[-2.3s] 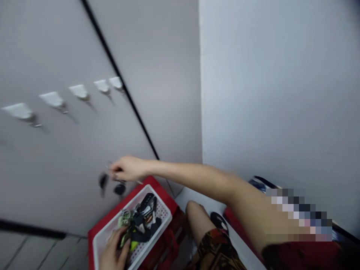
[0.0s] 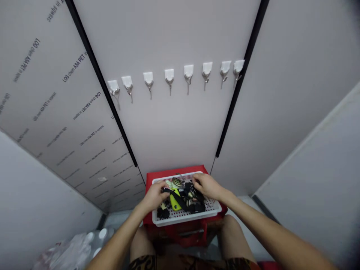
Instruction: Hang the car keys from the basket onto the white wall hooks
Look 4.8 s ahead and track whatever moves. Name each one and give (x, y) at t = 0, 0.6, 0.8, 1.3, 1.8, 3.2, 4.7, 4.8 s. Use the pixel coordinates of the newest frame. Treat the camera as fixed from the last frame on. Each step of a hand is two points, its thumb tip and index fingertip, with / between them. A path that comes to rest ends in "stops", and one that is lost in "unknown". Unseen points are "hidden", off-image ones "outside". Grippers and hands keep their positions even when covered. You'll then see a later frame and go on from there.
lanyard keychain with neon green fob: (175, 198) (178, 195) (175, 193) (167, 163) (112, 126) (123, 134) stops
key bunch with brass charms: hidden hidden hidden hidden hidden (178, 189) (167, 168) (169, 174)
left hand: (168, 195)/(169, 193) (171, 186)/(170, 186) (178, 191)/(178, 184) (166, 152)/(167, 149) (111, 107)/(114, 111) (175, 195)/(178, 186) (167, 160)/(168, 158) (164, 157)/(165, 156)
right hand: (196, 183)/(195, 186) (182, 185)/(181, 191) (182, 180)/(184, 188) (159, 131)/(162, 129) (100, 85)/(102, 81) unknown

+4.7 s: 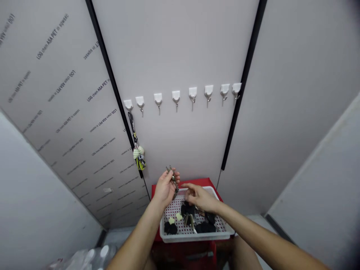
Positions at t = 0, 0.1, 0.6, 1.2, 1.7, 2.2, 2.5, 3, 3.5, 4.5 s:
key bunch with brass charms: (173, 181) (175, 187) (173, 182) (166, 179) (163, 160) (146, 121) (147, 127) stops
black car key with red button: hidden hidden hidden hidden hidden hidden hidden (185, 204) (180, 190) (167, 169)
left hand: (174, 172)/(175, 170) (172, 169)/(173, 168) (165, 165)/(167, 163) (158, 163)/(160, 161) (151, 152)/(148, 145) (141, 123)/(142, 115) (149, 147)/(149, 138) (158, 201)/(162, 188) (179, 204)/(180, 192) (166, 160)/(165, 162)
right hand: (185, 198)/(180, 188) (183, 202)/(177, 189) (179, 192)/(177, 194) (173, 187)/(171, 185) (159, 144)/(160, 149) (143, 109)/(140, 111) (155, 130)/(151, 128) (188, 206)/(184, 200) (180, 186)/(179, 189) (170, 162)/(173, 163)

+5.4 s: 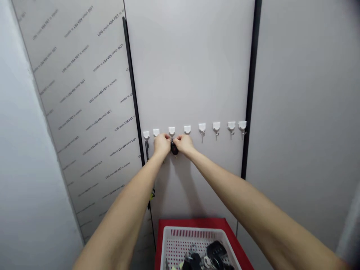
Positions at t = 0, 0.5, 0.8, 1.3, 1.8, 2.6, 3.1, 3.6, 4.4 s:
black keys with silver clip: hidden (195, 268) (197, 268) (194, 269) (197, 269) (191, 189) (189, 180) (188, 153) (188, 156)
black key fob with leather strap: (217, 253) (217, 253) (217, 253) (217, 253) (217, 253) (217, 253) (217, 253) (217, 253) (223, 269)
left hand: (169, 140)/(171, 140) (185, 230)/(187, 224) outside/(195, 262) outside/(188, 269) (185, 267)/(190, 263) (187, 192)/(192, 186) (191, 176)/(193, 173) unknown
right hand: (175, 141)/(174, 145) (199, 251)/(193, 242) (206, 267)/(201, 266) (200, 268)/(190, 258) (204, 259)/(194, 256) (196, 181)/(198, 181) (188, 162)/(192, 164) (188, 136)/(189, 137) (221, 258)/(213, 253)

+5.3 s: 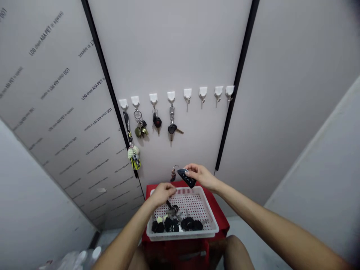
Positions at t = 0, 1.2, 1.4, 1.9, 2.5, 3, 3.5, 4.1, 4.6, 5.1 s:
black key fob with leather strap: (184, 177) (193, 133) (191, 128) (190, 128) stops
bunch of black-headed keys: (191, 224) (191, 224) (191, 224) (191, 224) (186, 218) (189, 210) (190, 179) (204, 107) (203, 113) (203, 113)
left hand: (176, 189)/(176, 191) (196, 124)/(198, 125) (193, 120)/(194, 122) (195, 134)/(196, 130) (179, 223)/(183, 218) (182, 211)/(183, 207) (195, 184)/(195, 174) (206, 115)/(205, 106) (182, 196)/(182, 183) (167, 216)/(172, 211)
right hand: (184, 174)/(184, 172) (193, 105)/(194, 103) (190, 101)/(191, 100) (189, 104)/(189, 105) (193, 222)/(187, 214) (194, 210)/(186, 205) (196, 175)/(195, 176) (209, 100)/(208, 101) (203, 147)/(199, 146) (183, 213)/(183, 215)

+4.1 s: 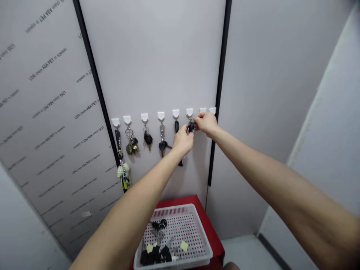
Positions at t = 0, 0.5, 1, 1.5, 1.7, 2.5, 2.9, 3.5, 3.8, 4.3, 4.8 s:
ring of black and silver keys: (159, 226) (159, 228) (159, 230) (161, 220) (169, 204) (205, 124) (203, 131) stops
bunch of black car keys: (164, 255) (164, 255) (164, 255) (164, 255) (164, 255) (164, 255) (164, 255) (173, 235) (172, 217) (189, 186) (217, 126)
left hand: (192, 134)/(191, 126) (171, 218)/(172, 203) (157, 243)/(162, 237) (157, 216)/(156, 211) (162, 203)/(161, 199) (205, 145)/(205, 131) (187, 195)/(189, 182) (167, 236)/(168, 236) (173, 216)/(172, 216) (181, 189)/(182, 181) (218, 140)/(217, 127)
right hand: (194, 120)/(194, 122) (191, 165)/(187, 162) (174, 238)/(174, 241) (164, 218)/(164, 225) (172, 196)/(171, 201) (206, 119)/(207, 119) (209, 140)/(206, 135) (181, 239)/(175, 235) (176, 218)/(175, 219) (193, 178)/(193, 181) (218, 119)/(217, 121)

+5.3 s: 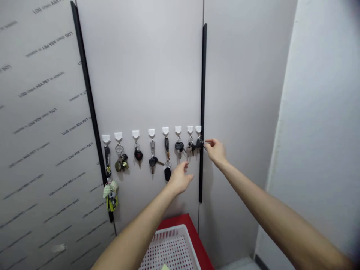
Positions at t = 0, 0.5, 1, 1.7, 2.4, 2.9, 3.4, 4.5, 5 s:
lanyard keychain with neon green fob: (110, 183) (110, 183) (110, 183) (107, 182) (148, 234) (156, 239) stops
key bunch with brass charms: (121, 160) (121, 160) (121, 160) (108, 152) (149, 220) (183, 227) stops
black car key with red button: (138, 154) (138, 154) (138, 154) (136, 146) (158, 237) hidden hidden hidden hidden
black keys with silver clip: (153, 159) (153, 159) (153, 159) (153, 159) (153, 159) (157, 152) (161, 206) hidden hidden
black key fob with leather strap: (167, 162) (167, 162) (167, 162) (167, 162) (167, 162) (167, 159) (163, 212) (170, 236) (170, 236)
bunch of black-headed keys: (179, 147) (179, 147) (179, 147) (179, 147) (179, 147) (179, 147) (179, 147) (175, 163) hidden
ring of black and silver keys: (191, 147) (191, 147) (191, 147) (191, 147) (191, 147) (191, 147) (191, 147) (178, 167) hidden
left hand: (191, 178)/(188, 165) (139, 179)/(121, 155) (124, 172)/(107, 153) (108, 147)/(104, 152) (152, 214)/(151, 219) (157, 152)/(156, 151) (162, 204)/(163, 203) (179, 168)/(180, 169) (140, 236)/(143, 223)
right hand: (206, 146)/(203, 145) (152, 182)/(158, 152) (140, 175)/(147, 149) (133, 144)/(134, 146) (161, 231)/(153, 234) (167, 150)/(167, 152) (164, 208)/(161, 212) (183, 171)/(177, 167) (198, 145)/(201, 141)

